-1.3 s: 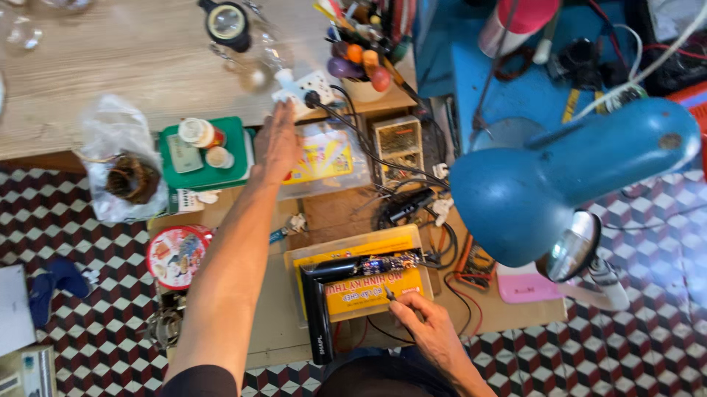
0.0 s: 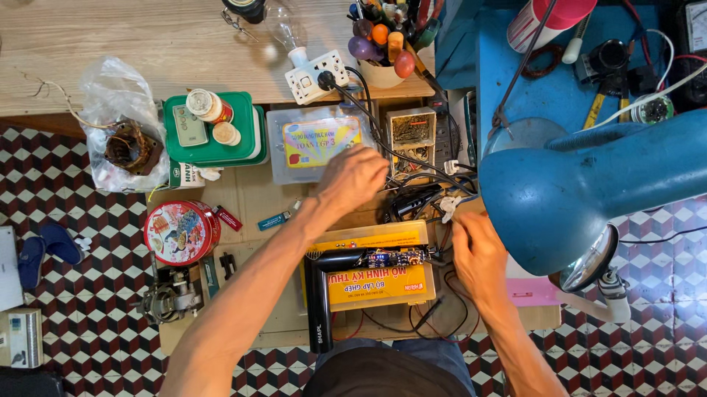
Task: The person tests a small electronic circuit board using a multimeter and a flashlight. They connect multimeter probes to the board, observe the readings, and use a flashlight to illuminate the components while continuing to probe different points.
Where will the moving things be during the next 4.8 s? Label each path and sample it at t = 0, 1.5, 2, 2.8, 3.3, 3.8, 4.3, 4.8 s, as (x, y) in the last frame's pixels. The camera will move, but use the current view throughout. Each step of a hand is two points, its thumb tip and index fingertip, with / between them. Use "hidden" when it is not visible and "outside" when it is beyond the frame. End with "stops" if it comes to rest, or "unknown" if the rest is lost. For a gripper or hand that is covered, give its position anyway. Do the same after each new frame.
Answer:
red multimeter probe: hidden hidden (337, 316) (337, 316) (329, 314) (335, 297) (346, 364) outside
black multimeter probe: (429, 313) (429, 313) (429, 313) (425, 310) (461, 346) outside outside (474, 394)
left hand: (380, 169)/(381, 171) (434, 176)/(439, 167) (367, 201)/(378, 181) (406, 383)/(393, 376) (366, 344)/(361, 345) (347, 318)/(324, 315) (358, 385)/(334, 366) outside
right hand: (460, 228)/(460, 219) (455, 192)/(455, 196) (485, 278)/(498, 263) (428, 303)/(431, 308) (462, 343)/(459, 337) outside (492, 396)/(470, 376) (460, 389)/(445, 357)

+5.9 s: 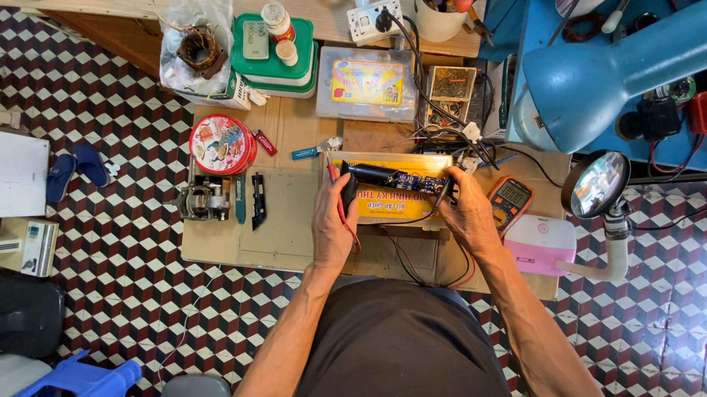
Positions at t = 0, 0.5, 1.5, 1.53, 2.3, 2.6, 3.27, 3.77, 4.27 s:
black hair dryer with exposed circuit board: (373, 175) (380, 169) (370, 168) (370, 167) (381, 173) (379, 177) (373, 187) (380, 187) (386, 191)
red multimeter probe: (335, 183) (340, 171) (363, 243) (366, 242) (379, 266) stops
black multimeter probe: (447, 187) (450, 201) (375, 260) (374, 260) (395, 266) stops
black headlamp flashlight: (652, 119) (652, 119) (652, 119) (652, 119) (652, 119) (652, 119) (652, 119) (640, 131) hidden
left hand: (355, 202)/(344, 176) (356, 187)/(351, 158) (378, 264)/(376, 248) (379, 265)/(377, 249) (416, 196)/(410, 172) (416, 196)/(419, 173) (406, 205)/(410, 185) (413, 202)/(416, 183) (412, 204)/(417, 184)
right hand: (442, 200)/(448, 170) (432, 208)/(453, 180) (432, 215)/(435, 188) (433, 215)/(436, 187) (440, 213)/(447, 190) (437, 215)/(447, 191) (594, 255)/(580, 265) (619, 138)/(661, 124) (687, 327)/(701, 319)

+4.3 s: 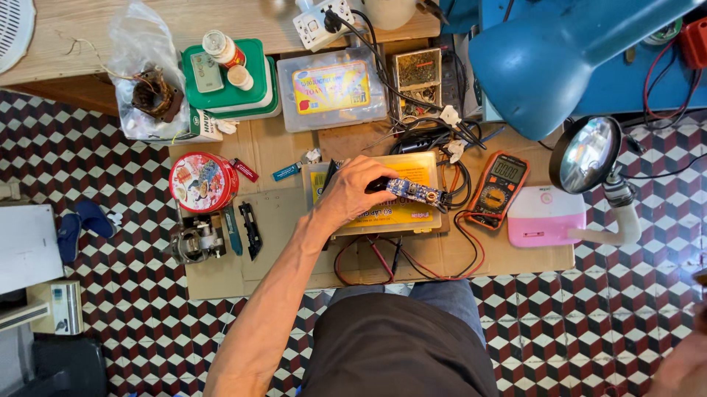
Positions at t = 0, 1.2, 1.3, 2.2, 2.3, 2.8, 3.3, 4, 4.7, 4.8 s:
black headlamp flashlight: hidden (443, 223) (441, 223) (433, 224) (432, 224) (428, 222) (423, 223) (418, 220) stops
right hand: (703, 291)/outside (426, 241)/(467, 216) (424, 241)/(462, 215) (417, 239)/(450, 214) (416, 239)/(449, 215) (414, 238)/(441, 209) (410, 240)/(438, 210) (404, 238)/(432, 208) stops

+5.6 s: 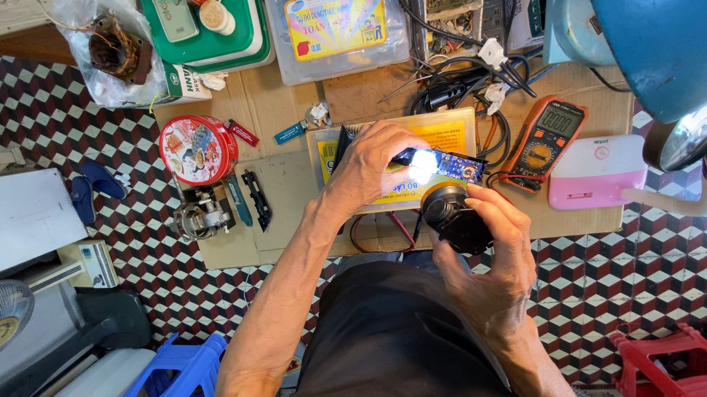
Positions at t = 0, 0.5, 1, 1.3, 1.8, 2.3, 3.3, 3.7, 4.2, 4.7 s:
black headlamp flashlight: (456, 217) (457, 217) (458, 216) (460, 217) (464, 221) (472, 228) stops
right hand: (437, 230)/(476, 200) (438, 231)/(479, 198) (436, 229)/(477, 199) (439, 230)/(481, 201) (440, 231)/(485, 205) (452, 236)/(497, 214) (446, 236)/(491, 212) (453, 235)/(498, 210) stops

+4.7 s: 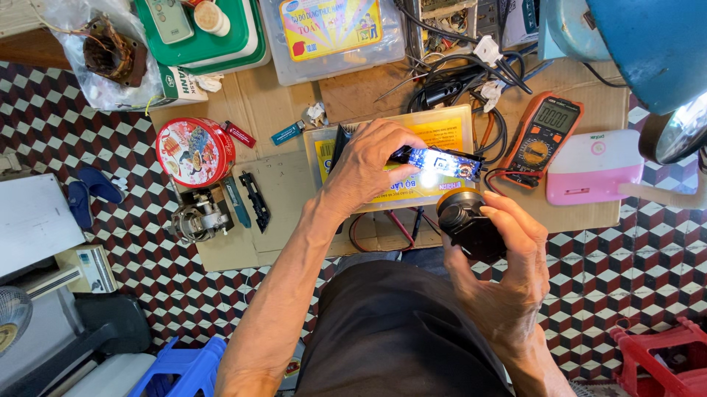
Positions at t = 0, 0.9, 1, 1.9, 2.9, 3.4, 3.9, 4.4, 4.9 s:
black hair dryer with exposed circuit board: (394, 154) (394, 154) (394, 153) (395, 151) (359, 164) (402, 132) (359, 121) stops
red multimeter probe: (401, 226) (401, 226) (401, 226) (401, 226) (401, 226) (401, 226) (401, 226) (388, 241) (391, 316)
black multimeter probe: (418, 223) (418, 223) (418, 223) (418, 223) (418, 223) (418, 223) (418, 223) (417, 211) (533, 319)
black headlamp flashlight: (472, 225) (464, 219) (464, 218) (463, 216) outside outside outside stops
right hand: (448, 232)/(490, 208) (442, 229)/(485, 201) (443, 228)/(483, 200) (440, 227)/(483, 198) outside outside unknown

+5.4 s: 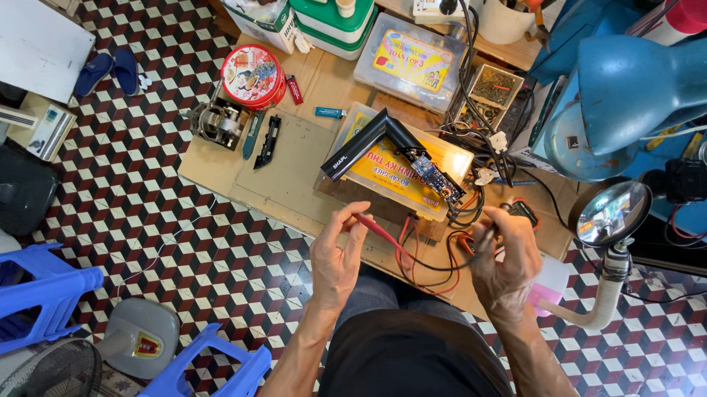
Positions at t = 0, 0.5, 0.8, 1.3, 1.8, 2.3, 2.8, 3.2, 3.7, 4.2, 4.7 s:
red multimeter probe: (374, 227) (370, 185) (380, 171) (405, 157) (408, 145) (423, 138) (478, 193) (471, 224) (461, 226) (461, 233) (463, 242)
black multimeter probe: (485, 240) (461, 175) (454, 169) (465, 160) (473, 149) (489, 148) (497, 229) (480, 260) (480, 245) (480, 227) (484, 228)
left hand: (366, 224)/(364, 206) (387, 185)/(389, 178) (401, 172)/(402, 164) (417, 161)/(419, 152) (420, 156)/(422, 149) (421, 154)/(425, 147) (456, 210)/(460, 199) (460, 239)/(467, 225) (457, 238)/(461, 227) (459, 243)/(462, 233) (458, 253)/(461, 242)
right hand: (475, 223)/(491, 210) (451, 178)/(456, 171) (442, 174)/(444, 168) (450, 167)/(454, 161) (456, 163)/(457, 157) (461, 164)/(464, 158) (501, 242)/(494, 242) (489, 228)/(486, 228) (487, 227)/(493, 228) (491, 227)/(494, 225) (491, 236)/(493, 224)

